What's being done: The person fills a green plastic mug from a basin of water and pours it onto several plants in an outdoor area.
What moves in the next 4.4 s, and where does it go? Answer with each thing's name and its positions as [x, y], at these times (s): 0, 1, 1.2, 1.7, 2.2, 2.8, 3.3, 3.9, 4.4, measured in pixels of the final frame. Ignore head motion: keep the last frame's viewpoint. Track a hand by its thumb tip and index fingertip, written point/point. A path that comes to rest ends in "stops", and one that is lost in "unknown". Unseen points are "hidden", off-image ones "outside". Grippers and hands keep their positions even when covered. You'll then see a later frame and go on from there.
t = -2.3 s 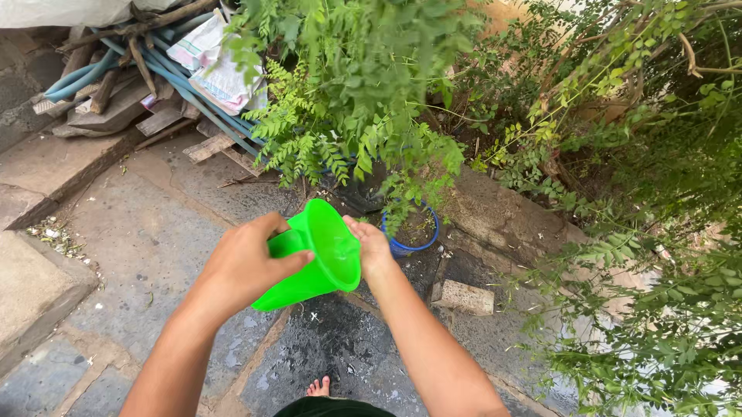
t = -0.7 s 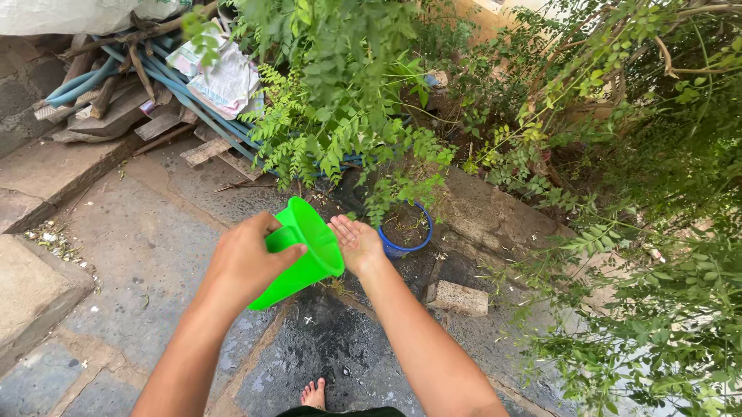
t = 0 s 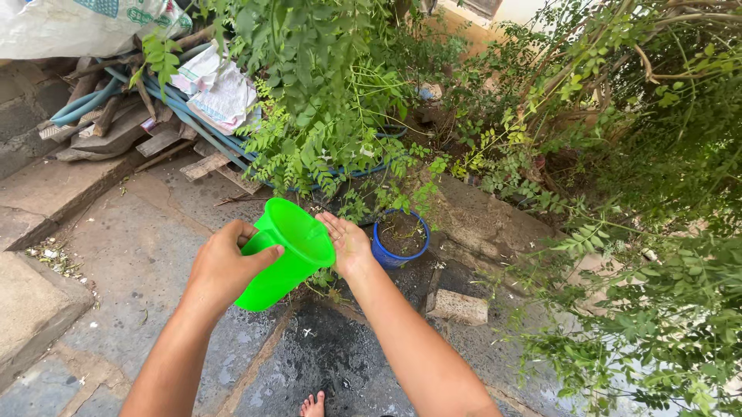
green plastic mug: [284, 253] [367, 244] [383, 242] [425, 229] [460, 201] [508, 194] [558, 177] [588, 150] [578, 167]
left hand: [278, 251]/[255, 241] [331, 245]/[318, 214] [347, 242]/[335, 216] [394, 228]/[382, 208] [460, 210]/[435, 188] [505, 194]/[482, 176] [599, 173]/[583, 159] [587, 154]/[565, 141] [620, 165]/[608, 153]
right hand: [341, 219]/[323, 214] [449, 225]/[433, 208] [465, 224]/[449, 205] [494, 198]/[481, 182] [566, 227]/[569, 244] [594, 232]/[571, 227] [539, 172]/[526, 168] [595, 143]/[578, 137] [579, 175]/[566, 171]

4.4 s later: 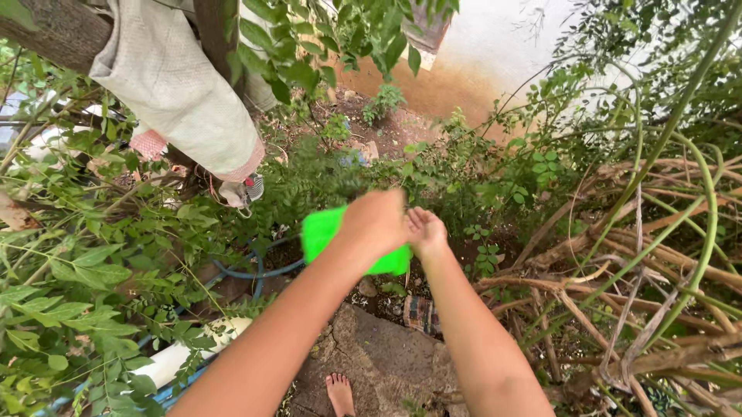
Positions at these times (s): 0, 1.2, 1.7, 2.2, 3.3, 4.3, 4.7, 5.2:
green plastic mug: [354, 240] [229, 327] [209, 360] outside hidden hidden hidden hidden
left hand: [406, 230]/[393, 212] [224, 344]/[194, 326] [194, 370]/[169, 357] outside unknown
right hand: [426, 208]/[414, 203] [399, 239]/[390, 234] [325, 298]/[309, 284] [255, 344]/[243, 324] outside unknown

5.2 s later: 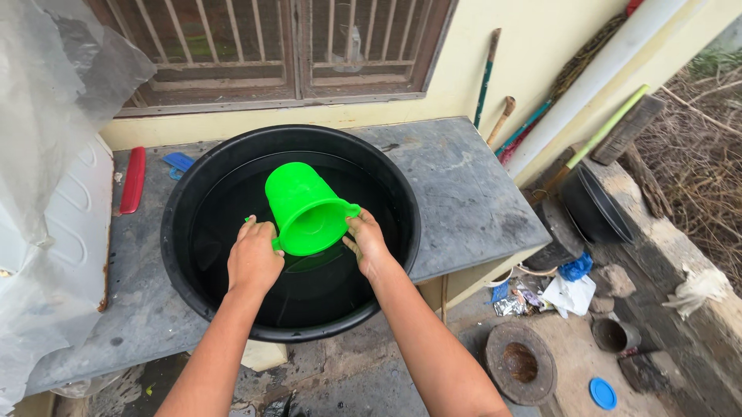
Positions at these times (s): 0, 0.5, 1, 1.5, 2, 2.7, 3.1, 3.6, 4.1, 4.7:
green plastic mug: [307, 210] [306, 210] [320, 220] [316, 225] [316, 234] [314, 230] [314, 233] [318, 215] [332, 201] [396, 244]
left hand: [278, 253]/[274, 239] [289, 261]/[285, 248] [305, 247]/[286, 234] [300, 223]/[281, 220] [302, 227]/[284, 225] [313, 238]/[295, 225] [311, 237]/[292, 226] [299, 216]/[280, 223] [300, 185]/[291, 207] [366, 194]/[346, 216]
right hand: [348, 219]/[347, 208] [351, 213]/[345, 211] [359, 205]/[354, 218] [356, 206]/[353, 206] [350, 224]/[352, 224] [350, 231]/[354, 236] [348, 231]/[352, 228] [368, 198]/[356, 196] [414, 191]/[377, 182] [508, 287]/[459, 244]

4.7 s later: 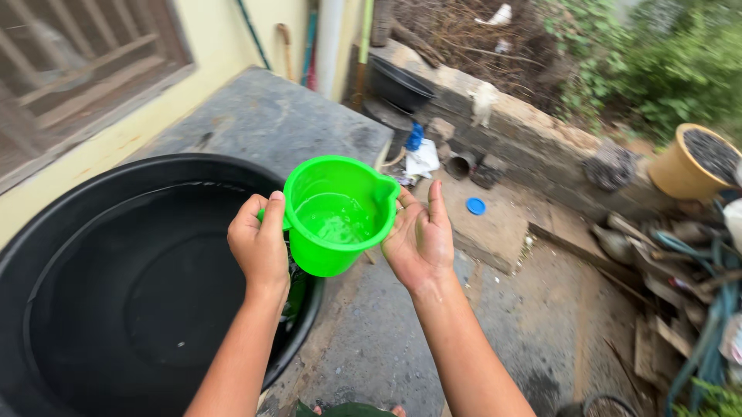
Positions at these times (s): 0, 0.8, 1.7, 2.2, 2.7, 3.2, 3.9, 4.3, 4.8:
green plastic mug: [336, 214] outside outside outside outside outside outside outside outside
left hand: [277, 193]/[274, 226] outside outside outside outside outside outside outside outside
right hand: [438, 180]/[382, 177] outside outside outside outside outside outside outside outside

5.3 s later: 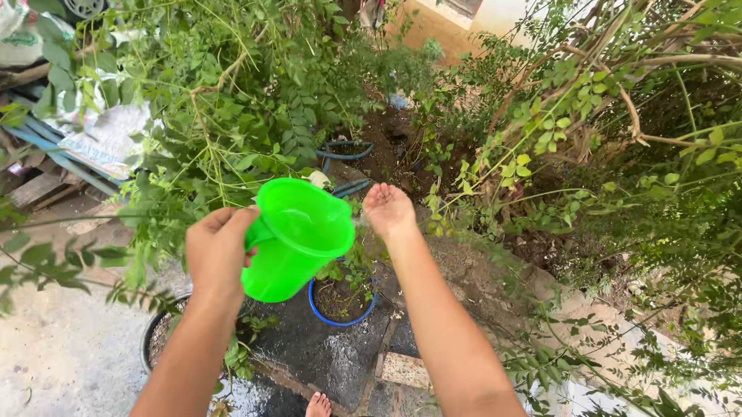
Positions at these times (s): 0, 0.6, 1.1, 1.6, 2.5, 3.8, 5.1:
green plastic mug: [296, 237] [305, 233] [276, 231] [323, 226] [330, 226] [323, 243] [339, 235]
left hand: [251, 209]/[253, 224] [279, 194]/[271, 217] [234, 201]/[240, 215] [305, 190]/[292, 210] [322, 193]/[306, 203] [290, 209]/[284, 231] [324, 205]/[311, 217]
right hand: [390, 185]/[381, 185] [376, 202]/[364, 201] [387, 179]/[367, 177] [385, 199]/[370, 197] [392, 198]/[384, 198] [372, 198]/[363, 206] [386, 208]/[380, 211]

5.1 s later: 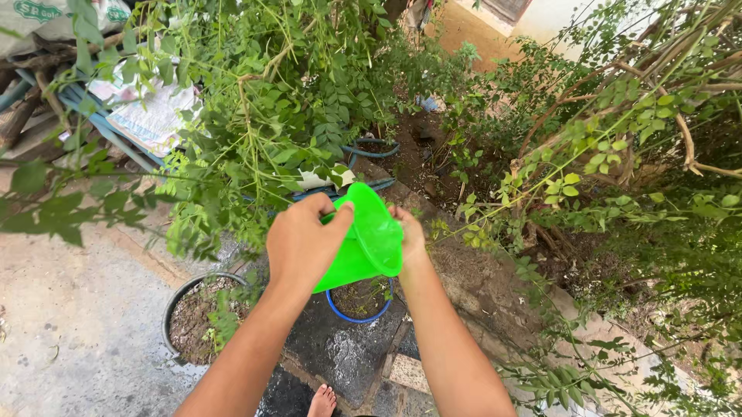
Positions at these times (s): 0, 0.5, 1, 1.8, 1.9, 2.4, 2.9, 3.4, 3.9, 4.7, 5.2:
green plastic mug: [357, 237] [360, 241] [355, 244] [328, 252] [317, 254] [339, 233] [306, 224] [316, 233] [301, 239] [279, 299] [261, 289]
left hand: [345, 207]/[329, 219] [348, 213]/[332, 230] [336, 206]/[323, 230] [298, 210]/[290, 240] [286, 212]/[277, 243] [340, 198]/[318, 208] [284, 189]/[272, 207] [308, 198]/[287, 210] [244, 220]/[232, 244] [260, 279]/[241, 295] [235, 267]/[222, 291]
right hand: [397, 209]/[391, 212] [422, 207]/[404, 198] [421, 201]/[419, 215] [431, 214]/[425, 229] [438, 213]/[434, 232] [402, 213]/[389, 205] [419, 204]/[408, 191] [389, 209]/[373, 200] [396, 192]/[391, 194] [330, 248]/[326, 252] [339, 254]/[335, 258]

